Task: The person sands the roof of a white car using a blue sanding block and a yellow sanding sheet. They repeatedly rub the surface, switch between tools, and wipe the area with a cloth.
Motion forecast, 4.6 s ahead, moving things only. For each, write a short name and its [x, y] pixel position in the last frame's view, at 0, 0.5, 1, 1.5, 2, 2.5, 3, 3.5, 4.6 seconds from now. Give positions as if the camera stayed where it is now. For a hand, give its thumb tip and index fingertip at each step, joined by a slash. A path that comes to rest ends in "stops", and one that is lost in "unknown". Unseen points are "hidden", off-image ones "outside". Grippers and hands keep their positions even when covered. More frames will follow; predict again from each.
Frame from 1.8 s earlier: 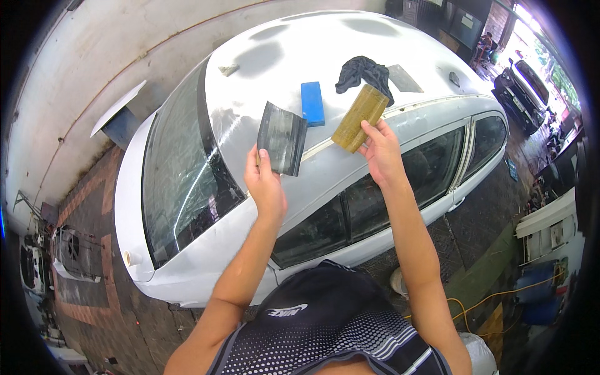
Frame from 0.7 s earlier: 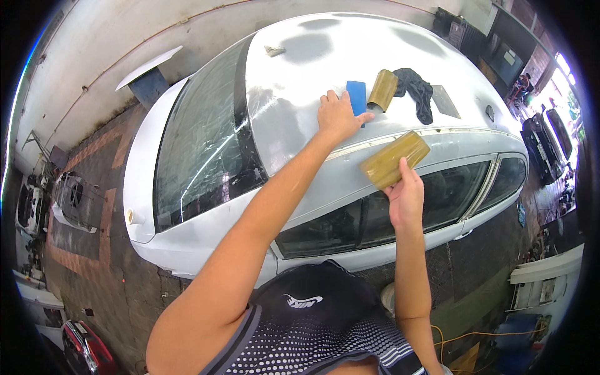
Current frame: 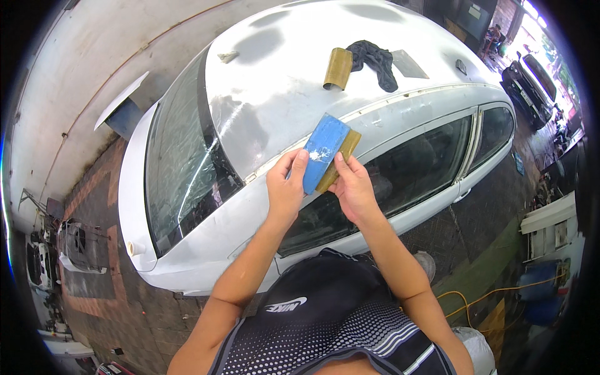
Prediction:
yellow-backed gray sanding sheet: [343, 155] [342, 156] [351, 164] [386, 177] [406, 184] [369, 192] [376, 205] [383, 224] [372, 209]
blue sanding block: [322, 153] [327, 158] [330, 161] [319, 72] [335, 52] [334, 57] stops
left hand: [303, 152]/[309, 151] [309, 164]/[310, 156] [305, 157]/[311, 153] [304, 75]/[304, 71] [337, 58]/[326, 50] [358, 186]/[359, 178] [357, 196]/[357, 190] [353, 215]/[371, 216] [356, 209]/[358, 202]
right hand: [340, 153]/[325, 150] [342, 161]/[327, 160] [352, 163]/[338, 162] [402, 179]/[395, 166] [422, 185]/[415, 172] [384, 192]/[379, 183] [395, 211]/[390, 203] [409, 208]/[400, 198] [383, 205]/[379, 193]

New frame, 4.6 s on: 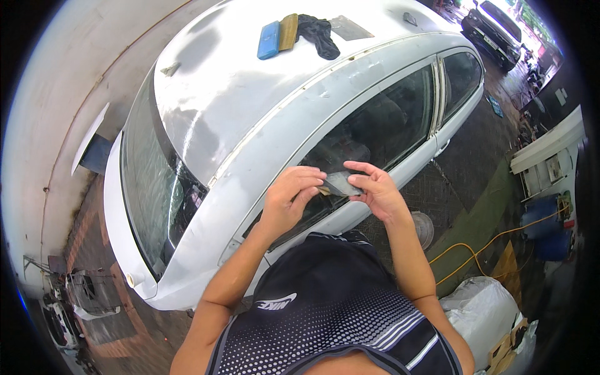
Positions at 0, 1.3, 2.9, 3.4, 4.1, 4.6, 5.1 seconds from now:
yellow-backed gray sanding sheet: [339, 184] [198, 186] [205, 187] stops
yellow-backed sanding sheet: [288, 32] [287, 29] outside [386, 15] [384, 24] stops
blue sanding block: [269, 40] [269, 40] outside [376, 20] [382, 25] stops
left hand: [320, 188]/[320, 180] [202, 184]/[186, 172] [212, 194]/[199, 179] stops
right hand: [351, 177]/[346, 165] [279, 42]/[308, 27] outside [379, 27]/[392, 16] [317, 23]/[319, 17] [313, 13]/[318, 11] [451, 147]/[455, 145]

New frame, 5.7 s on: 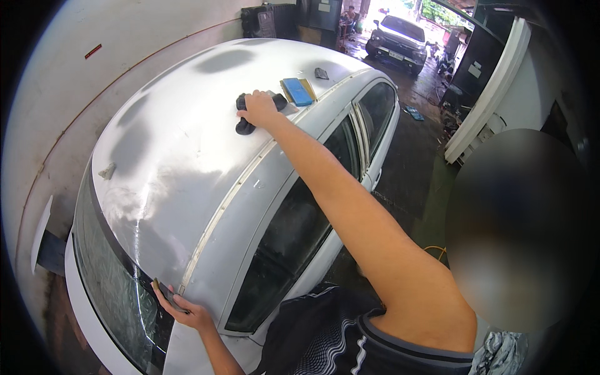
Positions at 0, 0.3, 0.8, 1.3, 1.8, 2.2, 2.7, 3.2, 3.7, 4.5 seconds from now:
yellow-backed gray sanding sheet: [168, 294] [168, 299] [158, 291] [133, 253] [117, 219] [110, 205] [133, 196] [119, 209] [135, 211] [141, 199]
dark cloth: [251, 111] [204, 131] [171, 190] [130, 238] [176, 172] [171, 167] [177, 161] [186, 157] stops
left hand: [173, 297]/[154, 288] [174, 300]/[155, 291] [162, 287]/[147, 283] [167, 224]/[147, 215] [134, 210]/[121, 207] [124, 199]/[113, 198] [147, 198]/[138, 194] [134, 207]/[125, 203] [137, 214]/[132, 208] [149, 208]/[144, 201]
right hand: [234, 116]/[247, 99] [210, 124]/[214, 109] [202, 159]/[203, 147] [137, 224]/[140, 211] [209, 138]/[208, 130] [208, 141]/[208, 132] [216, 141]/[215, 132] stops

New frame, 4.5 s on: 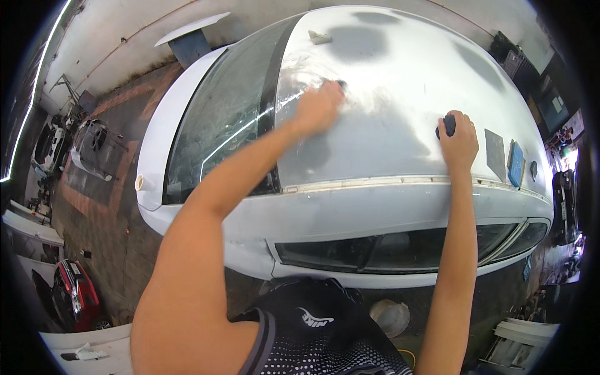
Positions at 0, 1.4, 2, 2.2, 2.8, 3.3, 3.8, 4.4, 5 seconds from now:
yellow-backed gray sanding sheet: [336, 87] [302, 59] [325, 65] [299, 50] [316, 55] [292, 60] [285, 64] [309, 86] [311, 91]
left hand: [337, 101]/[335, 91] [313, 67]/[310, 55] [326, 77]/[321, 63] [313, 57]/[305, 48] [326, 63]/[315, 52] [302, 64]/[290, 55] [304, 75]/[287, 63] [312, 92]/[302, 76] [312, 100]/[302, 83]

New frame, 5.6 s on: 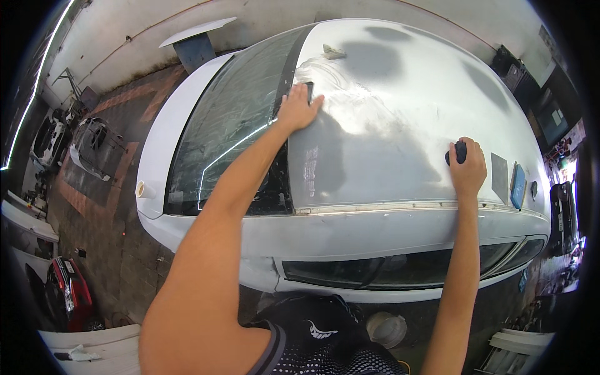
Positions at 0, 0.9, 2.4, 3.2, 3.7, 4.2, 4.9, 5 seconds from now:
yellow-backed gray sanding sheet: [307, 92] [305, 91] [342, 160] [340, 133] [299, 100] [366, 149] [345, 122] [323, 107]
left hand: [326, 105]/[310, 90] [335, 114]/[320, 94] [347, 191]/[344, 151] [343, 159]/[337, 125] [333, 120]/[318, 98] [363, 170]/[367, 142] [351, 141]/[348, 118] [337, 127]/[331, 105]

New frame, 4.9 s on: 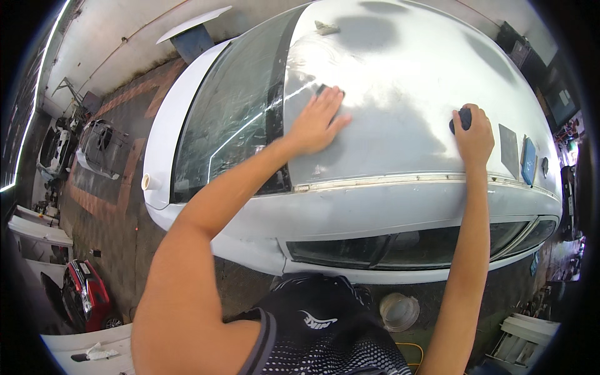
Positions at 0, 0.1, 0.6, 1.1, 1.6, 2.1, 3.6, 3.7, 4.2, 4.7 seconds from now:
yellow-backed gray sanding sheet: [328, 94] [303, 81] [319, 102] [409, 116] [316, 45] [373, 76] [356, 63] [332, 48] [319, 43] [363, 59]
dark cloth: [463, 119] [460, 113] [460, 113] [465, 118] [454, 108] [462, 117] [461, 120] [456, 113] [453, 110] [465, 121]
left hand: [337, 112]/[331, 89] [320, 99]/[312, 78] [336, 139]/[325, 105] [404, 135]/[402, 101] [352, 59]/[345, 50] [373, 87]/[367, 66] [359, 63]/[358, 56] [349, 56]/[348, 52] [339, 56]/[333, 45] [354, 66]/[354, 57]

